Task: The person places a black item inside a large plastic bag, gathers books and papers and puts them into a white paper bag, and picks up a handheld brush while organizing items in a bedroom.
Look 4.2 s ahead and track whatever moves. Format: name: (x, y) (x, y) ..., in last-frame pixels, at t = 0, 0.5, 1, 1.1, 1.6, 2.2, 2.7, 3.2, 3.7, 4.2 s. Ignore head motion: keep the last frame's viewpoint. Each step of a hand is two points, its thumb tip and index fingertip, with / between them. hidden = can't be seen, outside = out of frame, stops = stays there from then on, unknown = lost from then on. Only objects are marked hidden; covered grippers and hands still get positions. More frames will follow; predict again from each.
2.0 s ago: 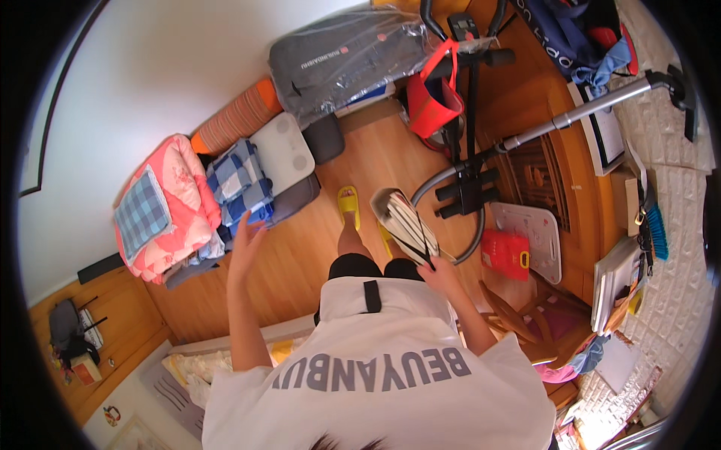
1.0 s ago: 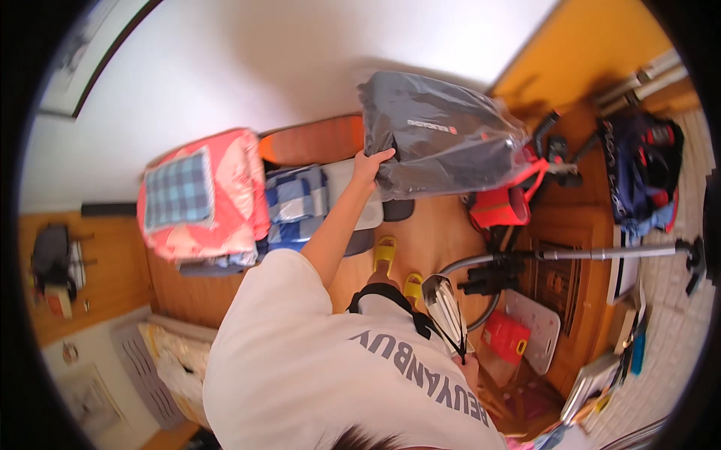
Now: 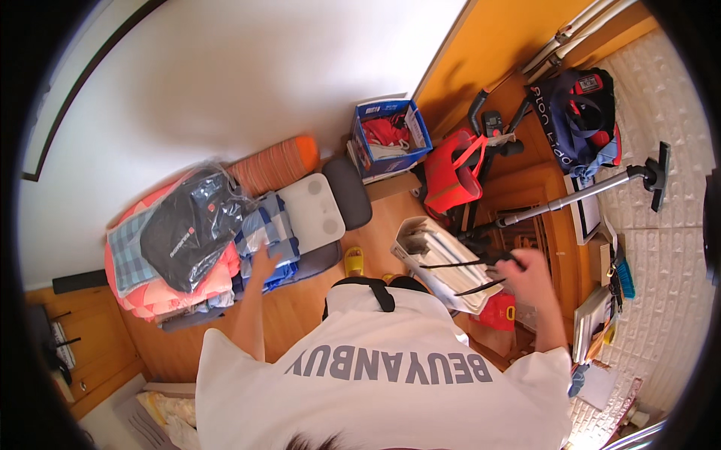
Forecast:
white paper bag of books: (447, 264) (445, 121) (425, 60) (429, 59) (413, 74) (394, 94) (396, 109) (399, 110) (427, 125) (435, 123)
left hand: (277, 255)/(262, 240) (379, 178)/(356, 153) (363, 127)/(338, 123) (355, 115)/(334, 120) (343, 102)/(340, 99) (338, 120)/(342, 109) (349, 122)/(349, 112) (358, 116)/(359, 115) (367, 122)/(374, 122) (376, 107)/(381, 110)
right hand: (501, 265)/(514, 272) (535, 74)/(550, 94) (414, 13)/(431, 19) (409, 7)/(422, 13) (449, 33)/(455, 37) (447, 95)/(437, 104) (433, 96)/(433, 93) (444, 116)/(441, 113) (486, 141)/(483, 142) (488, 156)/(482, 153)

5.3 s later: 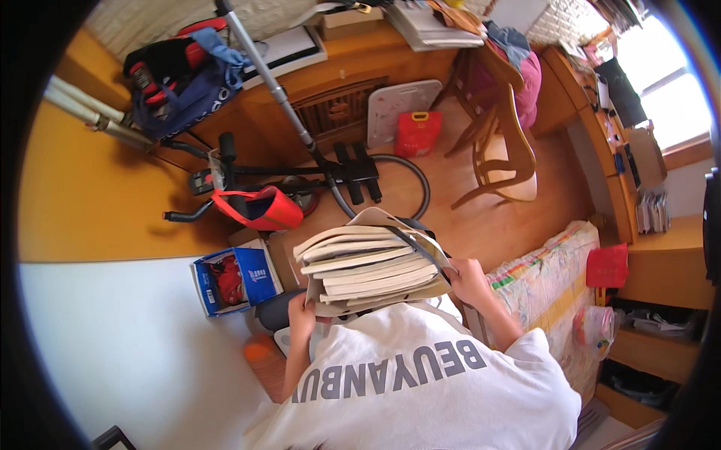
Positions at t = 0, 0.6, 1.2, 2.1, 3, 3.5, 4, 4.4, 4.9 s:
white paper bag of books: (372, 265) (483, 238) (477, 232) (462, 212) (462, 212) hidden hidden hidden hidden
vacuum cleaner wand with floor head: (270, 81) (270, 81) (270, 81) (270, 81) (270, 81) (270, 81) (230, 72) (206, 92) (230, 49)
left hand: (312, 299)/(322, 297) (419, 252)/(425, 253) (447, 227)/(449, 229) (393, 239)/(392, 243) (272, 174)/(274, 182) (247, 117)/(250, 119) (219, 109)/(210, 104) (193, 89)/(176, 93) (222, 109)/(203, 104)
right hand: (447, 272)/(445, 268) (529, 265)/(526, 266) (498, 266)/(497, 269) (475, 258)/(477, 259) (368, 104)/(364, 103) (275, 54)/(279, 43) (213, 73)/(222, 69) (193, 98)/(201, 88) (355, 37)/(356, 35)

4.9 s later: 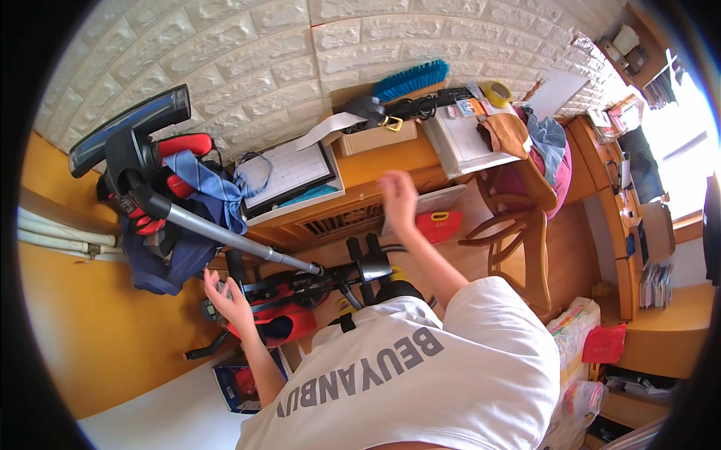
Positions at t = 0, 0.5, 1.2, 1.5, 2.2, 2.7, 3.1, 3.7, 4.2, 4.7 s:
vacuum cleaner wand with floor head: (231, 238) (231, 238) (231, 238) (231, 238) (231, 238) (231, 238) (227, 229) (185, 288) (187, 270) (205, 272)
left hand: (227, 278)/(204, 270) (180, 228)/(159, 230) (170, 264)/(168, 254) (188, 263)/(169, 246) (162, 210)/(161, 204) (177, 282)/(146, 274) (195, 348)/(176, 344) (208, 364)/(191, 360) (223, 367)/(204, 363) (240, 294)/(225, 277)
right hand: (380, 181)/(382, 176) (377, 192)/(374, 188) (390, 213)/(388, 210) (391, 222)/(389, 218) (382, 237)/(379, 235) (240, 208)/(234, 188) (208, 209)/(216, 193) (172, 292)/(169, 275) (175, 277)/(175, 255) (242, 273)/(235, 257)

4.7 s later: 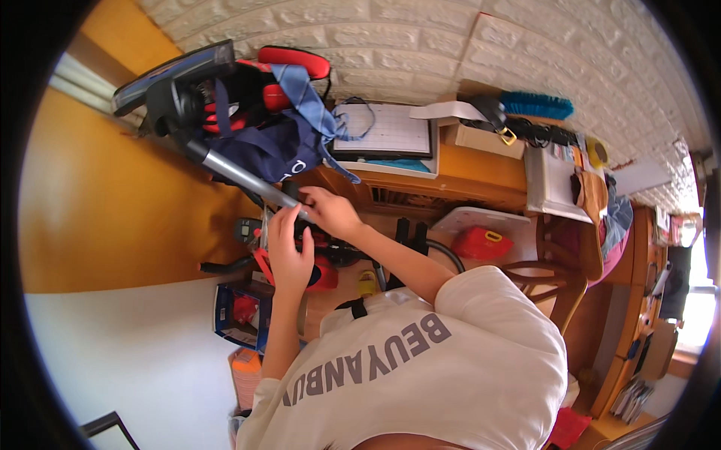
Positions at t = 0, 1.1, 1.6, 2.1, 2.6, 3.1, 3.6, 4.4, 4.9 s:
shallow box with grid game board: (385, 137) (384, 141) (384, 155) (384, 161) (428, 209) (492, 256) (532, 267) (545, 278) (526, 268)
cardboard box with blue brush, belt and umbrella: (496, 124) (496, 124) (496, 124) (496, 124) (496, 124) (496, 124) (496, 124) (440, 117) (376, 107)
left hand: (304, 230)/(298, 207) (365, 195)/(360, 191) (364, 195)/(359, 189) (367, 193)/(371, 193) (339, 195)/(339, 191) (464, 176)/(467, 167) (461, 159)/(457, 163) (394, 116)/(393, 122) (334, 117)/(335, 127)
right hand: (307, 209)/(307, 190) (423, 177)/(421, 177) (414, 174)/(413, 180) (411, 182)/(412, 189) (459, 236)/(456, 234) (508, 294)/(507, 290) (538, 320)/(533, 315) (549, 331)/(545, 325) (542, 319)/(538, 313)

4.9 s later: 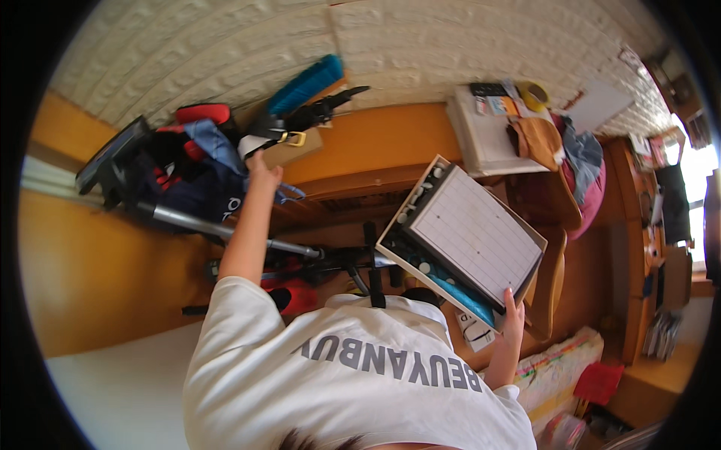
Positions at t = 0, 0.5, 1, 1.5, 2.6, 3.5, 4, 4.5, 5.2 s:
shallow box with grid game board: (466, 241) (461, 238) (470, 234) (447, 228) (444, 252) (333, 309) (329, 316) stops
cardboard box with blue brush, belt and umbrella: (290, 127) (295, 134) (301, 183) (265, 315) (445, 435) (452, 346) (366, 327) (325, 312) (326, 311)
left hand: (260, 147)/(266, 155) (275, 142)/(282, 150) (260, 197)/(277, 200) (248, 346)/(262, 337) outside/(455, 442) (480, 365)/(468, 363) (387, 358)/(377, 354) (335, 330)/(333, 322) (373, 321)/(370, 315)
right hand: (511, 290)/(507, 283) (508, 288)/(505, 281) (518, 277)/(516, 271) (510, 244)/(504, 236) (422, 193)/(406, 192) (328, 286)/(321, 281) (337, 267)/(330, 265) (356, 228)/(352, 228) (366, 246)/(369, 239)

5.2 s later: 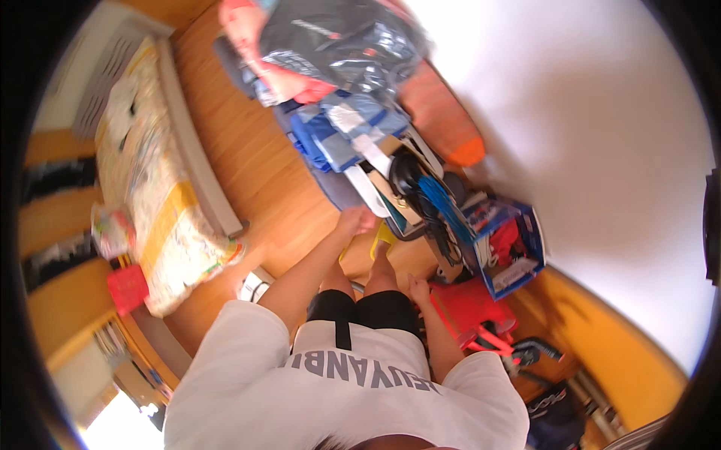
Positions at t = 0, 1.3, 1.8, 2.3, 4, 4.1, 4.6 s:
white paper bag of books: (257, 287) (257, 287) (257, 287) (258, 283) (250, 259) (252, 262) (260, 261)
left hand: (364, 207)/(367, 212) (279, 319)/(283, 317) (254, 304)/(257, 305) (254, 303)/(250, 311) (237, 275)/(238, 276) (245, 283)/(245, 284) (260, 287)/(260, 288)
right hand: (408, 276)/(408, 285) (205, 230)/(204, 231) (209, 266)/(210, 267) (234, 289)/(230, 295) (245, 249)/(246, 247) (245, 250)/(246, 248) (238, 242)/(240, 241)

